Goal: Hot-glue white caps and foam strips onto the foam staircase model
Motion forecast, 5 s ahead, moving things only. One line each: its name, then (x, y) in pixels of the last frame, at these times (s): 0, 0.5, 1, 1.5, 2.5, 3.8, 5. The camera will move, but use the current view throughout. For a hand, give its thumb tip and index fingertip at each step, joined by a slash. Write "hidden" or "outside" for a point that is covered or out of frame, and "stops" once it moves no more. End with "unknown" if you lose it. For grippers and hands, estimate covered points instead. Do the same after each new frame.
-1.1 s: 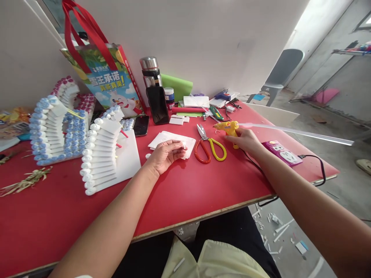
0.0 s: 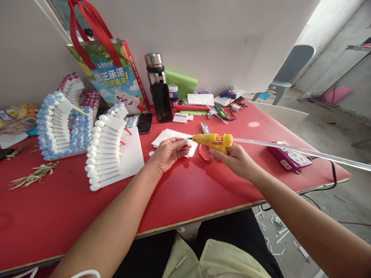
yellow hot glue gun: (217, 142) (217, 142) (218, 143) (220, 142) hidden (246, 132) (246, 132)

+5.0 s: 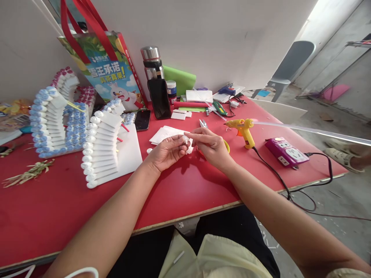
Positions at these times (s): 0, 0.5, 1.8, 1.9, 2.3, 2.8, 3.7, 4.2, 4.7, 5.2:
small white cap: (187, 141) (190, 143) (191, 143) (190, 143) (189, 140) (190, 140) (191, 141) (192, 138) (193, 138) (185, 133)
left hand: (185, 140)/(187, 138) (190, 142)/(192, 143) (190, 142)/(191, 146) (190, 142)/(191, 143) (190, 140)/(190, 140) (194, 141)/(192, 140) (197, 146)/(195, 142) (197, 145)/(196, 138) (194, 139)/(196, 132) (184, 135)/(183, 128)
right hand: (199, 142)/(184, 135) (203, 142)/(186, 139) (201, 142)/(187, 140) (199, 140)/(191, 133) (197, 136)/(197, 133) (202, 126)/(202, 141) (192, 136)/(195, 143) (194, 140)/(194, 141) (190, 141)/(196, 137) (210, 146)/(215, 141)

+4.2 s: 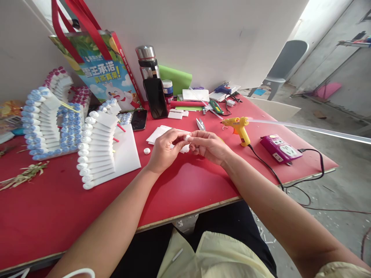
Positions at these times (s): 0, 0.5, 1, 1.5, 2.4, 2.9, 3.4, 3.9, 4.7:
red and yellow scissors: (203, 130) (203, 130) (205, 135) (214, 139) (199, 146) (202, 144) (210, 136) stops
small white cap: (188, 137) (189, 137) (181, 132) (178, 130) (183, 136) (184, 135) (182, 132) (183, 133) (148, 138)
left hand: (192, 143)/(192, 137) (189, 138)/(192, 131) (180, 134)/(179, 128) (177, 132)/(176, 127) (185, 136)/(181, 133) (185, 136)/(181, 132) (182, 134)/(180, 130) (184, 134)/(182, 130) (148, 138)/(149, 139)
right hand: (190, 139)/(190, 140) (186, 140)/(192, 136) (206, 145)/(211, 140) (207, 146)/(209, 133) (194, 156)/(198, 145) (198, 148)/(200, 143) (210, 142)/(215, 140) (200, 129)/(197, 129) (196, 136)/(191, 135)

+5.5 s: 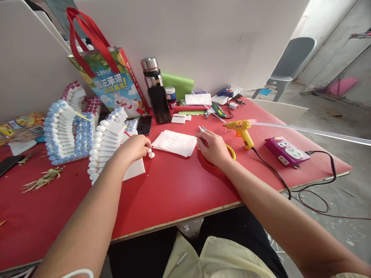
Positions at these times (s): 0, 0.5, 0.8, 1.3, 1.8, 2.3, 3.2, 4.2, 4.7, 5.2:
small white cap: (150, 151) (150, 151) (151, 151) (150, 148) (150, 146) (157, 136) (187, 151) (183, 151) (157, 136) (149, 150)
left hand: (151, 152)/(152, 153) (155, 152)/(153, 153) (154, 152)/(154, 153) (148, 150)/(152, 148) (149, 145)/(149, 145) (160, 139)/(160, 136) (189, 151)/(190, 141) (182, 151)/(193, 143) (161, 138)/(158, 136) (148, 149)/(149, 152)
right hand: (200, 140)/(195, 140) (200, 140)/(195, 140) (199, 141)/(194, 141) (182, 158)/(184, 147) (184, 157)/(185, 148) (183, 151)/(184, 140) (184, 155)/(190, 154) (193, 139)/(192, 146) (209, 123)/(215, 139) (204, 131)/(201, 131)

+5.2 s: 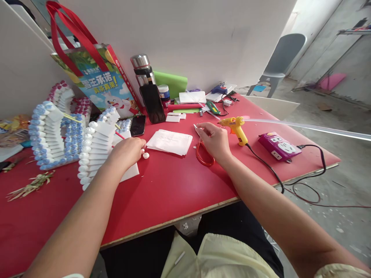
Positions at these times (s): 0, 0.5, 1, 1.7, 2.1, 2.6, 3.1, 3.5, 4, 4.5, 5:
thin white square sheet: (170, 142) (170, 142) (168, 140) (186, 132) (186, 147) (191, 156) (194, 157) (194, 158) (190, 153) stops
left hand: (141, 150)/(142, 153) (138, 140)/(142, 143) (167, 133)/(166, 131) (172, 134)/(174, 129) (173, 140)/(174, 134) (176, 142)/(180, 136) (172, 143)/(181, 139) (182, 146)/(184, 144) (173, 143)/(180, 137) (176, 143)/(182, 141) (180, 146)/(182, 143)
right hand: (198, 129)/(195, 130) (180, 158)/(179, 150) (188, 139)/(187, 141) (211, 125)/(212, 125) (192, 126)/(188, 135) (186, 144)/(183, 138) (192, 142)/(188, 142) (192, 143)/(186, 142) (191, 142)/(186, 139) (192, 142)/(185, 142) (186, 149)/(181, 143)

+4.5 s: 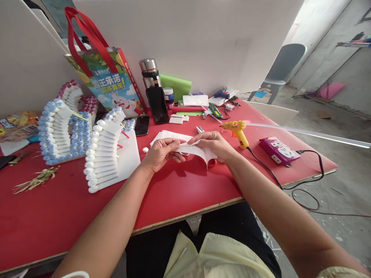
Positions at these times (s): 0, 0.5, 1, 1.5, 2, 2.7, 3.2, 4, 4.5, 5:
thin white square sheet: (197, 151) (196, 152) (196, 152) (198, 158) (196, 160) (201, 155) stops
left hand: (181, 143)/(186, 141) (184, 146)/(186, 144) (181, 145)/(181, 144) (180, 151)/(182, 151) (179, 148)/(178, 147) (179, 146)/(181, 147) (180, 146)/(171, 155) (183, 148)/(169, 157) (183, 150)/(181, 140) (184, 152)/(182, 140)
right hand: (196, 142)/(190, 142) (191, 148)/(185, 144) (194, 148)/(184, 145) (209, 124)/(200, 121) (172, 151)/(179, 155) (181, 145)/(183, 148) (182, 143)/(183, 147) (181, 144)/(185, 147) (183, 140)/(186, 144) (184, 139)/(185, 143)

